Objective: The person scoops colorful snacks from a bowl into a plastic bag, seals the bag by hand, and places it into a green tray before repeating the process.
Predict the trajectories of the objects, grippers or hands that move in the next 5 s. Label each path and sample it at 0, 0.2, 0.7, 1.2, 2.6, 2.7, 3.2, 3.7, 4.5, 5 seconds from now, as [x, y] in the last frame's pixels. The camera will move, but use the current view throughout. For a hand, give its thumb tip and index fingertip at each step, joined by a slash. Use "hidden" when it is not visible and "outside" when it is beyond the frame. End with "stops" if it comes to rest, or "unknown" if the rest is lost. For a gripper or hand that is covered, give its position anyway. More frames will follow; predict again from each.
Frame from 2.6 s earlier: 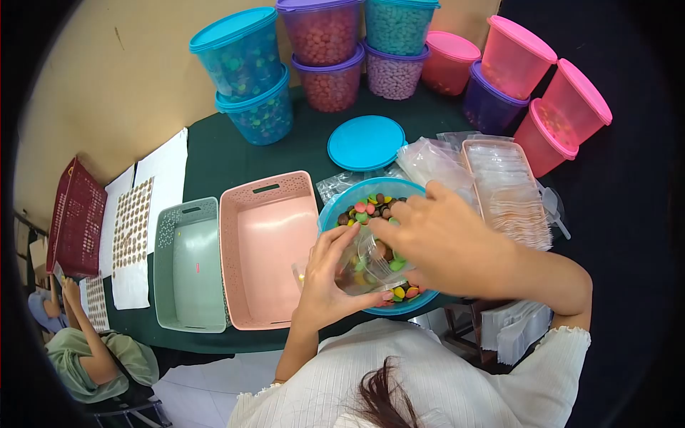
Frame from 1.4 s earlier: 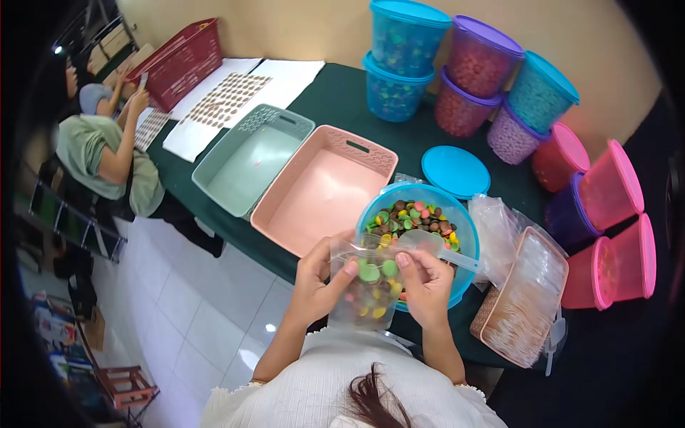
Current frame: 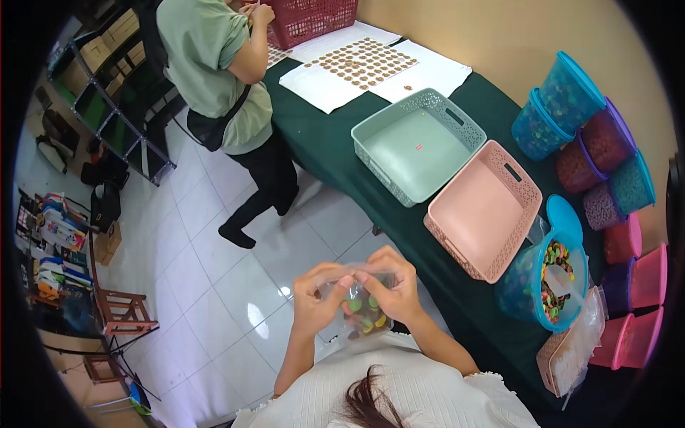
clear plastic zip bag: [362, 303] [356, 273] [382, 192] [407, 152] [413, 152] [413, 152] [413, 152] [413, 152] hidden hidden
left hand: [348, 278]/[351, 274] [343, 243]/[347, 240] [360, 141]/[372, 155] [372, 73]/[383, 78] [497, 362]/[500, 359] [504, 364]/[506, 363] [570, 360]/[579, 343] [583, 332]/[588, 314] [593, 322]/[590, 322] [585, 357]/[583, 349]
right hand: [359, 276]/[360, 273] [352, 243]/[352, 241] [397, 151]/[389, 148] [412, 143]/[423, 147] [465, 398]/[475, 394] [474, 402]/[484, 399] [522, 419]/[527, 417] [577, 385]/[579, 384] [599, 348]/[597, 349] [582, 373]/[583, 366]

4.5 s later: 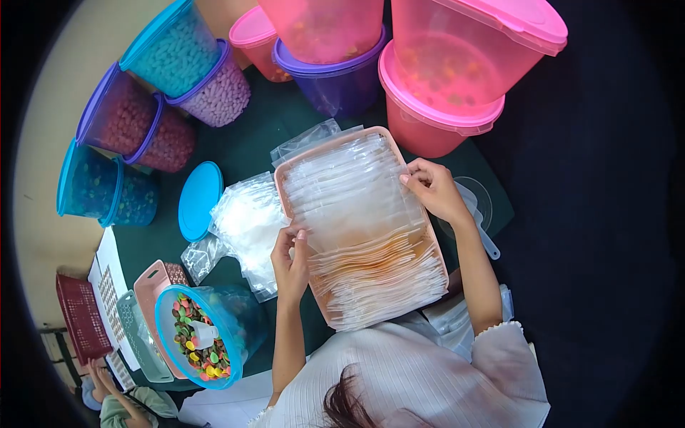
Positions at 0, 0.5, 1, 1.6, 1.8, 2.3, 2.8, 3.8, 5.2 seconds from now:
clear plastic zip bag: hidden hidden hidden [347, 218] [356, 178] [346, 223] [312, 277] [354, 302] [352, 304]
clear plastic zip bag: hidden hidden hidden hidden hidden hidden hidden [353, 240] [355, 201]
left hand: [304, 232]/[307, 232] [344, 299]/[344, 275] [367, 325]/[353, 292] [373, 328]/[353, 293] [373, 330]/[352, 292] [340, 310]/[335, 263] [332, 315]/[341, 308] [351, 345]/[350, 343] [351, 344]/[350, 341]
right hand: [402, 178]/[405, 177] [418, 258]/[401, 254] [393, 248]/[385, 224] [381, 206]/[384, 199] [391, 180]/[391, 181] [387, 230]/[374, 224] [383, 250]/[371, 231] [387, 255]/[386, 248] [393, 184]/[388, 176]

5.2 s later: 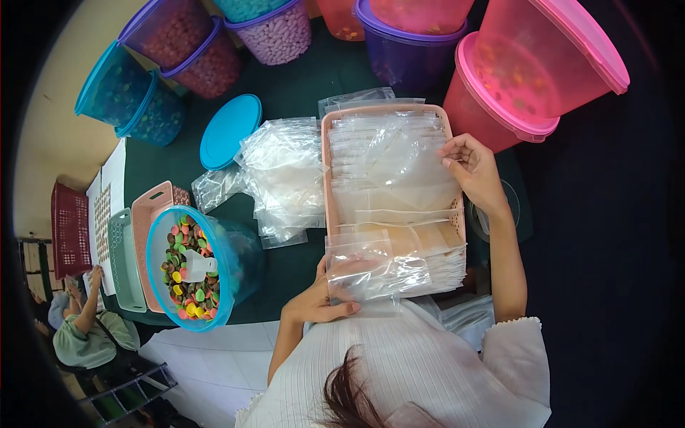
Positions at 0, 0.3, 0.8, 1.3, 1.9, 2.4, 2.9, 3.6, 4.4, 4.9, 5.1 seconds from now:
clear plastic zip bag: [369, 272] [370, 271] [343, 256] [258, 302] [184, 359] [168, 357] [152, 333] [144, 322] [143, 317] [137, 295] [137, 303]
left hand: [358, 314]/[356, 311] [356, 312]/[353, 308] [353, 299]/[353, 297] [285, 354]/[290, 352] [151, 361]/[159, 332] [163, 356]/[167, 340] [128, 341]/[158, 312] [126, 324]/[149, 307] [123, 330]/[120, 295] [136, 311]/[135, 307] [136, 313]/[134, 309]
right hand: [445, 161]/[444, 151] [447, 157]/[448, 147] [425, 195]/[414, 189] [322, 319]/[313, 282] [226, 369]/[224, 364] [175, 355]/[152, 345] [165, 332]/[148, 330] [156, 322]/[145, 321] [143, 305]/[139, 300] [145, 287]/[146, 280] [141, 298]/[141, 288]

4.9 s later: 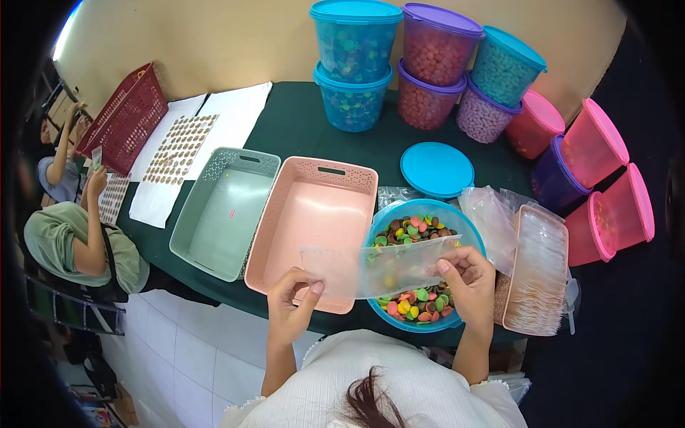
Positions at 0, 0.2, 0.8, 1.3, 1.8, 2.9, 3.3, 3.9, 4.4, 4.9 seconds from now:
clear plastic zip bag: [377, 271] [376, 280] [377, 277] [351, 291] [357, 312] [362, 316] [362, 317] [359, 315] [346, 300] [377, 285]
translucent plastic scoop: [426, 258] [426, 258] [426, 258] [426, 258] [426, 258] [421, 221] [419, 228] [413, 247] [417, 256] [426, 262]
left hand: [323, 288]/[321, 282] [326, 290]/[325, 284] [314, 291]/[312, 286] [355, 326]/[307, 279] [369, 339]/[371, 285] [370, 349]/[371, 288] [365, 355]/[372, 287] [361, 356]/[372, 284] [362, 336]/[353, 269] [414, 306]/[403, 248]
right hand: [439, 266]/[441, 260] [434, 277]/[436, 266] [439, 283]/[439, 277] [398, 308]/[394, 287] [421, 304]/[416, 285] [438, 235]/[444, 228] [439, 241]/[442, 234] [429, 248]/[438, 253] [437, 243]/[444, 258] [455, 243]/[463, 252]

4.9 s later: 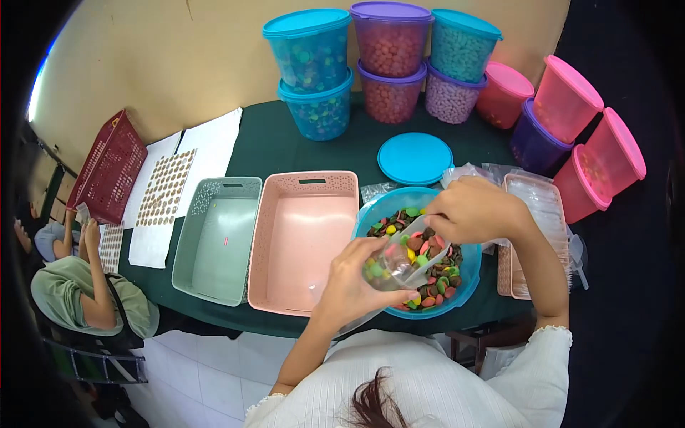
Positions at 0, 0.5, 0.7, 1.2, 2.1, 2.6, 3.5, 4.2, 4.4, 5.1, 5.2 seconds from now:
clear plastic zip bag: [369, 280] [396, 280] [391, 281] [354, 293] [355, 280] [354, 286] [376, 274] [388, 300] [396, 301] [400, 292] [404, 295]
translucent plastic scoop: [414, 248] [430, 244] [431, 245] [472, 268] [430, 264] [421, 259] [451, 234] [453, 247] [456, 240] [447, 248] [447, 248]
left hand: [411, 293]/[388, 240] [434, 289]/[407, 233] [425, 294]/[404, 239] [374, 308]/[356, 253] [370, 294]/[354, 249] [368, 293]/[355, 252] [398, 296]/[375, 245] [446, 296]/[418, 250] [449, 294]/[417, 251] [434, 281]/[372, 253] [438, 278]/[373, 255]
right hand: [437, 224]/[448, 231] [465, 233]/[466, 226] [472, 226]/[480, 223] [453, 282]/[480, 246] [435, 290]/[453, 246] [422, 284]/[419, 243] [465, 261]/[464, 213] [479, 263]/[463, 222] [484, 256]/[465, 213] [451, 270]/[443, 244] [441, 283]/[430, 268]

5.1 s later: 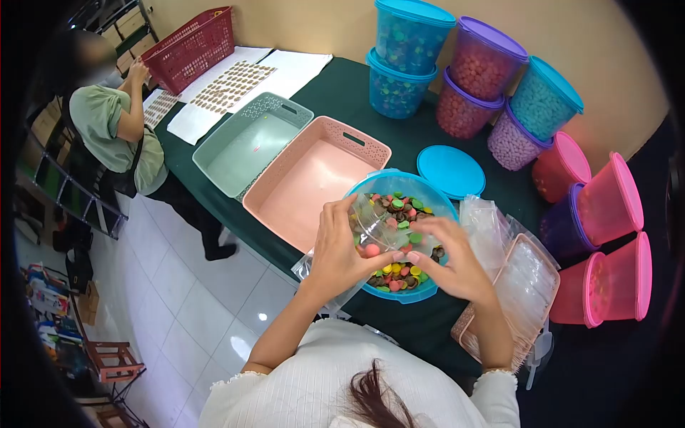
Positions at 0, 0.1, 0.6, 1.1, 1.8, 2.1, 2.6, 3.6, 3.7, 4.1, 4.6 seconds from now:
clear plastic zip bag: [359, 244] [360, 248] [380, 277] [369, 284] [212, 290] [186, 290] [189, 242] [240, 144] [250, 150] [261, 156] [261, 156]
left hand: [394, 257]/[355, 195] [398, 257]/[355, 196] [377, 245]/[380, 233] [352, 261]/[365, 243] [181, 265]/[184, 261] [156, 265]/[159, 266] [161, 221]/[168, 221] [223, 137]/[228, 140] [231, 145]/[238, 140] [238, 174]/[257, 160] [249, 330]/[277, 329]
right hand: [412, 254]/[418, 226] [396, 258]/[396, 243] [414, 241]/[404, 222] [401, 273]/[383, 261] [187, 267]/[190, 265] [162, 265]/[165, 266] [168, 214]/[169, 214] [240, 163]/[250, 158] [242, 187]/[250, 184] [215, 247]/[223, 248] [258, 354]/[270, 355]

